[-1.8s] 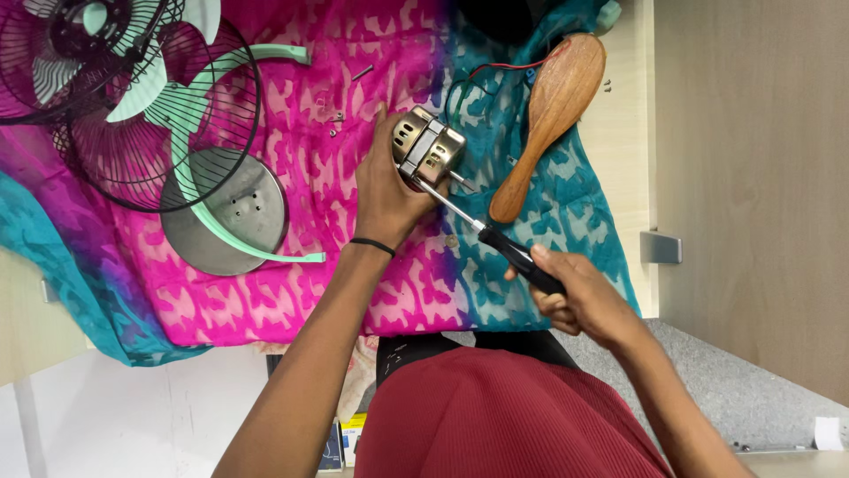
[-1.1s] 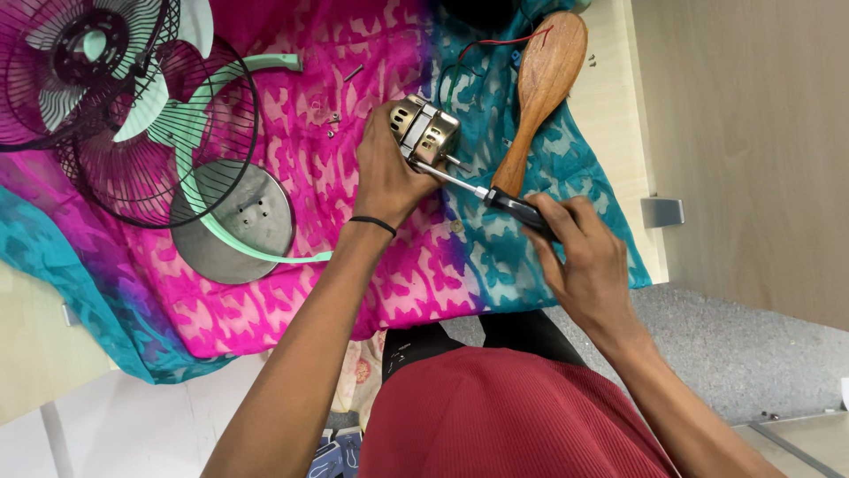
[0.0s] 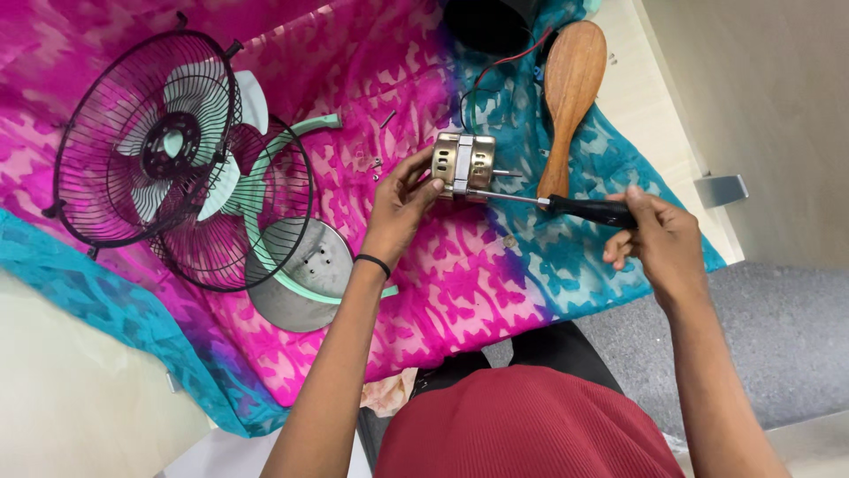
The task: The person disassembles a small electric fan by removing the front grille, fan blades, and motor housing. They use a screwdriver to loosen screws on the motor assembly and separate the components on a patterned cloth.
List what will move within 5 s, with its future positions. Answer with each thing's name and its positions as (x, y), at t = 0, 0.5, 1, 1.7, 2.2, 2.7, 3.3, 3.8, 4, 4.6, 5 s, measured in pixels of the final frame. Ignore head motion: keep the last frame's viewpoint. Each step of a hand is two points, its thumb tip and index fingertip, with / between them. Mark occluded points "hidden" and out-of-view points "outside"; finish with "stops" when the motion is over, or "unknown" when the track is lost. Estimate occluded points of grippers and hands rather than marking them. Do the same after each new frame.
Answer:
black-handled screwdriver: (552, 204) (549, 196) (555, 192) (553, 207) (553, 198) (544, 206) (530, 215) (529, 228) (531, 224) (545, 225) (549, 214)
left hand: (439, 185)/(433, 149) (440, 187)/(426, 145) (442, 179)/(427, 146) (435, 179)/(426, 140) (444, 181)/(424, 148) (428, 169)/(422, 151) (424, 174)/(421, 149) (426, 171)/(419, 148) (409, 169)/(421, 159) (432, 175)/(427, 154) (434, 167)/(428, 160)
right hand: (633, 188)/(605, 200) (622, 187)/(596, 186) (640, 184)/(614, 179) (590, 237)/(600, 202) (637, 179)/(614, 187) (577, 221)/(598, 194) (601, 213)/(581, 209) (573, 240)/(574, 222) (561, 256)/(588, 216) (570, 251)/(593, 201) (603, 223)/(603, 193)

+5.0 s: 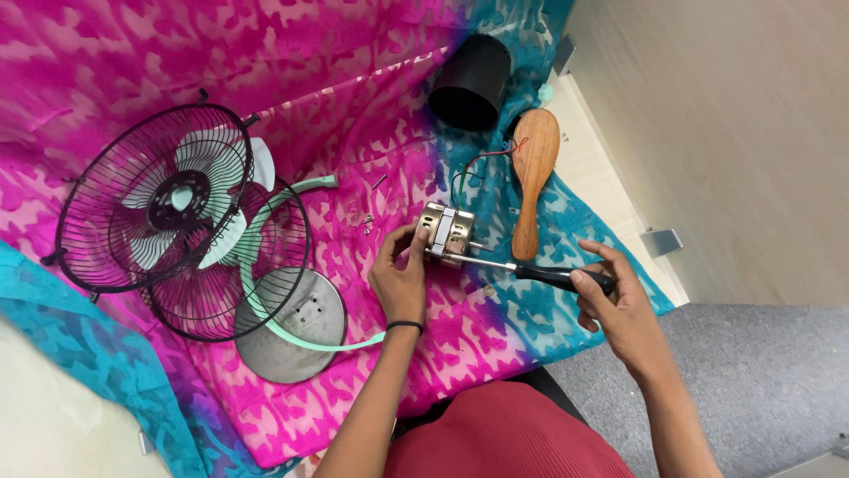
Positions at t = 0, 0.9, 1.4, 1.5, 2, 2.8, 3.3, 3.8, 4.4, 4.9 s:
black-handled screwdriver: (528, 271) (523, 271) (520, 273) (517, 277) (522, 279) (508, 276) (516, 262) (524, 283) (527, 271) (527, 261)
brass-colored fan motor with wires: (446, 232) (441, 228) (443, 226) (444, 226) (442, 223) (434, 215) (431, 217) (425, 209) (432, 219) (432, 215)
left hand: (422, 232)/(416, 224) (423, 233)/(411, 218) (424, 232)/(412, 220) (423, 232)/(411, 220) (422, 230)/(411, 219) (418, 221)/(405, 212) (412, 229)/(397, 217) (411, 225)/(395, 220) (408, 233)/(403, 229) (406, 227)/(400, 227)
right hand: (576, 278)/(573, 251) (592, 265)/(561, 268) (567, 272)/(563, 265) (576, 271)/(557, 274) (567, 296)/(558, 272) (569, 288)/(549, 281) (592, 251)/(559, 267) (568, 293)/(554, 291) (586, 262)/(563, 266) (574, 257)/(560, 258)

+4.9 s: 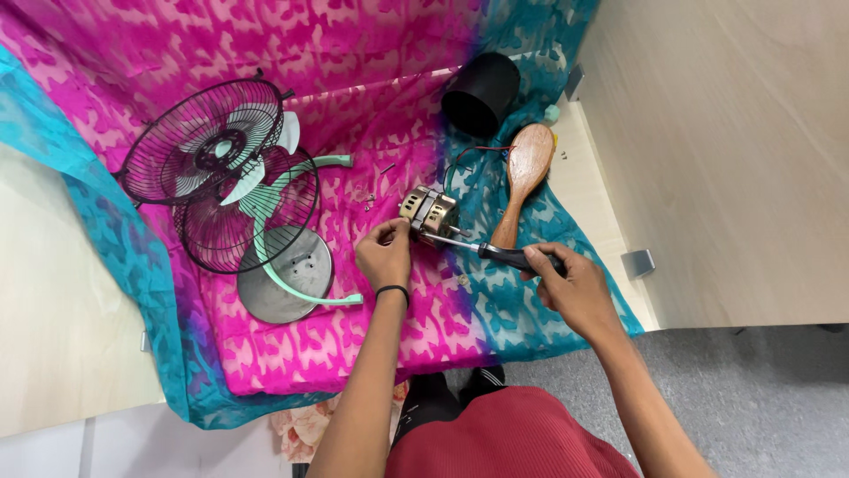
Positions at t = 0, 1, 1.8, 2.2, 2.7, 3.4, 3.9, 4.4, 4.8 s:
black-handled screwdriver: (490, 252) (489, 261) (518, 235) (494, 245) (502, 252) (499, 251) stops
right hand: (527, 252)/(522, 258) (526, 258)/(520, 260) (579, 239)/(563, 238) (552, 245)/(535, 249) (561, 254)/(542, 260) (559, 256)/(540, 261) (555, 255)/(537, 260) stops

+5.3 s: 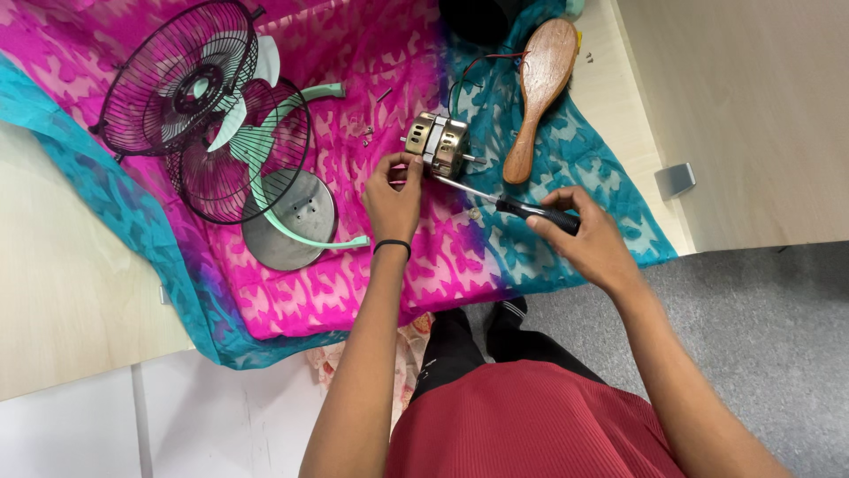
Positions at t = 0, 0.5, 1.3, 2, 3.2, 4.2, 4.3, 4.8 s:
black-handled screwdriver: (505, 203) (504, 228) (513, 204) (510, 198) (514, 187) stops
left hand: (417, 159)/(413, 162) (422, 166)/(412, 158) (436, 166)/(441, 175) (437, 166)/(440, 175) (409, 150)/(406, 152) (408, 152)/(411, 154) (412, 150)/(413, 154) (418, 167)/(408, 147)
right hand: (533, 220)/(546, 204) (527, 227)/(522, 234) (522, 226)/(525, 200) (523, 220)/(522, 199) (547, 200)/(535, 177) (529, 222)/(535, 196) (532, 219)/(537, 195) (533, 215)/(534, 192)

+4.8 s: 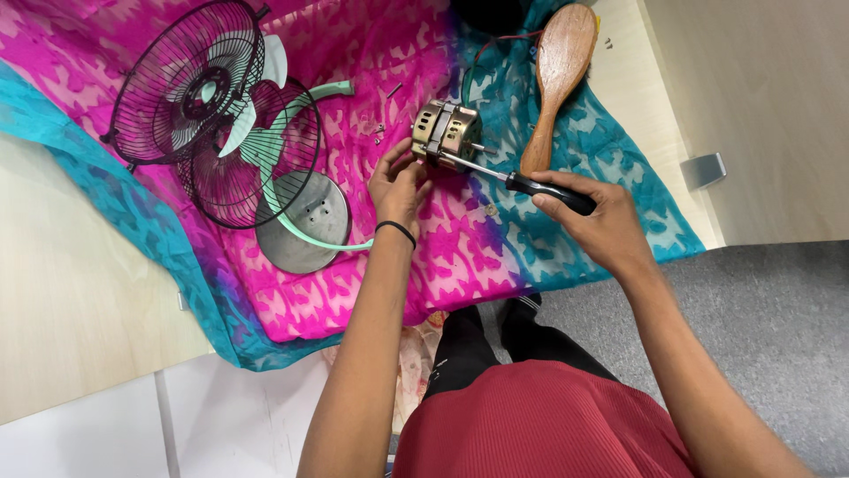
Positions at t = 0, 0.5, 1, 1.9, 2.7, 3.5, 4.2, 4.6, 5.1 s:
black-handled screwdriver: (517, 182) (518, 182) (516, 183) (520, 180) (521, 182) (520, 181) (517, 183) (535, 195) (519, 191)
left hand: (420, 159)/(408, 139) (418, 168)/(411, 134) (417, 142)/(409, 139) (401, 122)/(411, 128) (367, 122)/(383, 120) (416, 123)/(423, 125) (385, 191)/(383, 188) (415, 182)/(433, 180) (434, 168)/(456, 170)
right hand: (537, 204)/(537, 181) (537, 205)/(537, 180) (533, 206)/(533, 181) (541, 203)/(540, 179) (543, 205)/(541, 180) (539, 203)/(537, 180) (535, 206)/(537, 182) (555, 217)/(556, 192) (537, 216)/(539, 191)

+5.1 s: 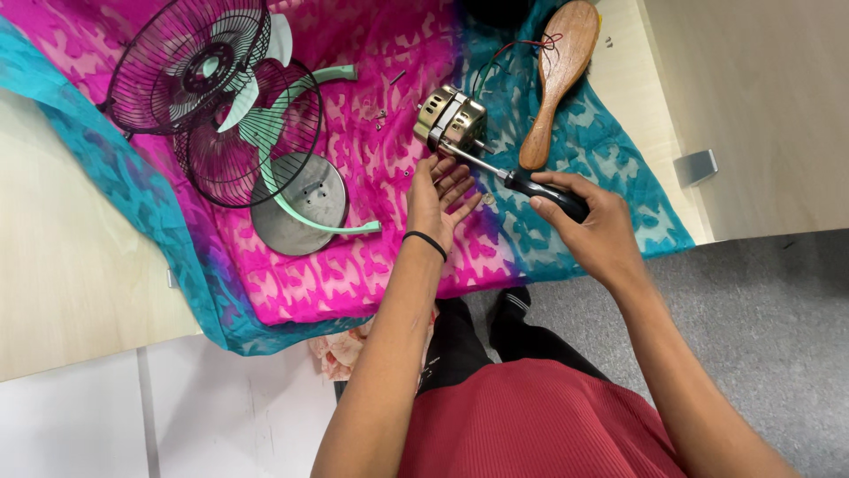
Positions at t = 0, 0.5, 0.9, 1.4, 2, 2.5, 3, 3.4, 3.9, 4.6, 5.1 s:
black-handled screwdriver: (516, 181) (527, 186) (516, 209) (534, 219) (526, 206) (518, 203) (497, 189) (493, 180) (487, 114) (516, 126) (524, 126)
long thin metal bolt: hidden (447, 144) (436, 189) (397, 168) hidden hidden (399, 167) (404, 174) (405, 184) (411, 177) (368, 118)
left hand: (432, 157)/(453, 161) (436, 155)/(466, 155) (436, 167)/(449, 162) (401, 170)/(394, 169) (412, 171)/(407, 174) (419, 173)/(412, 174) (408, 165)/(400, 164) (405, 175)/(401, 174) (409, 184)/(399, 180) (412, 175)/(405, 175) (369, 118)/(362, 119)
right hand: (533, 206)/(536, 182) (545, 210)/(549, 187) (536, 228)/(534, 208) (550, 231)/(551, 219) (542, 218)/(546, 206) (535, 216)/(537, 200) (512, 200)/(516, 188) (506, 188)/(512, 178) (500, 139)/(520, 113) (529, 148)/(552, 130) (535, 149)/(557, 130)

